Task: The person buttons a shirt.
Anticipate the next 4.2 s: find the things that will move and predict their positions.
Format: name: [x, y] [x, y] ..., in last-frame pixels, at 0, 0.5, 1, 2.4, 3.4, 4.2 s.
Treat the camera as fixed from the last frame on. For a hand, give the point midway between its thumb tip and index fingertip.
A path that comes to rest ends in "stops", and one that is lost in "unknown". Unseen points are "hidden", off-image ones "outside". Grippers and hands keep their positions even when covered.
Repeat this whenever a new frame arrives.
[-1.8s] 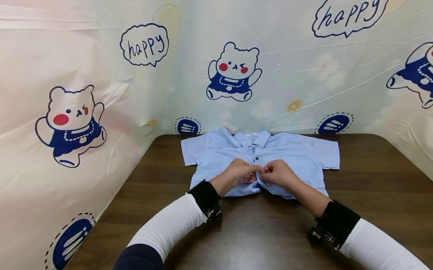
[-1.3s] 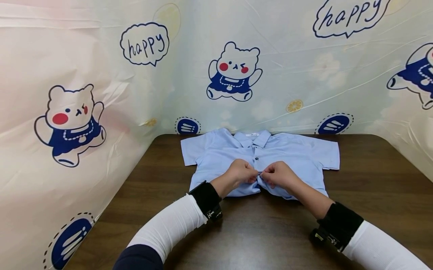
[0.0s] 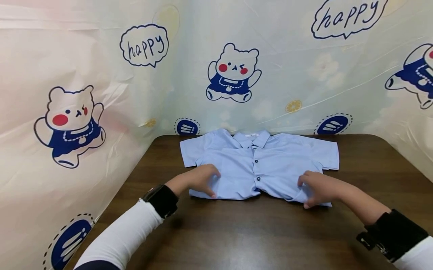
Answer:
light blue short-sleeved shirt: [258, 167] [258, 168] [259, 165] [263, 170] [261, 173] [261, 179]
left hand: [212, 187] [197, 189] [189, 178] [204, 148] [234, 203] [242, 195]
right hand: [294, 197] [306, 194] [319, 175] [293, 153] [273, 180] [261, 186]

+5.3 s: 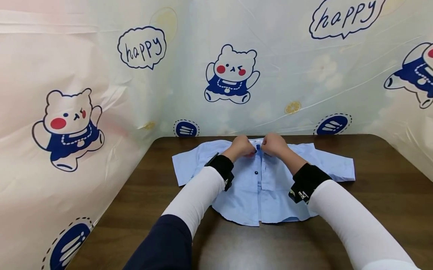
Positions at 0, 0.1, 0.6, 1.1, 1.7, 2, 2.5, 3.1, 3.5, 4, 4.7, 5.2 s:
left hand: [247, 152] [249, 151] [250, 152] [249, 152] [249, 152] [250, 152] [248, 152] [248, 179] [247, 180] [246, 181] [248, 175] [248, 173]
right hand: [257, 150] [256, 149] [253, 150] [251, 152] [251, 153] [252, 152] [252, 153] [255, 179] [254, 181] [253, 181] [257, 172] [253, 171]

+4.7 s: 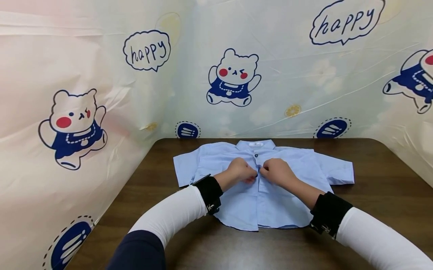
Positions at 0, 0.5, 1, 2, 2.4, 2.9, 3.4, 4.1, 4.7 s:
light blue short-sleeved shirt: [260, 184] [260, 185] [260, 185] [259, 184] [260, 184] [259, 185] [259, 184] [258, 175] [259, 175]
left hand: [249, 176] [249, 175] [250, 175] [251, 173] [251, 173] [250, 175] [211, 158] [212, 163] [205, 154]
right hand: [258, 174] [254, 173] [252, 172] [252, 174] [254, 175] [252, 176] [291, 155] stops

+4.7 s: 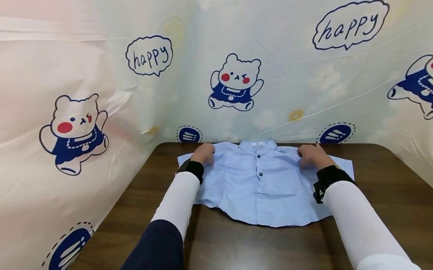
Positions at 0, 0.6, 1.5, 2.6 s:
light blue short-sleeved shirt: [262, 181] [262, 168] [266, 186] [263, 182]
left hand: [206, 158] [200, 143] [197, 216] [207, 186]
right hand: [295, 161] [314, 147] [329, 224] unknown

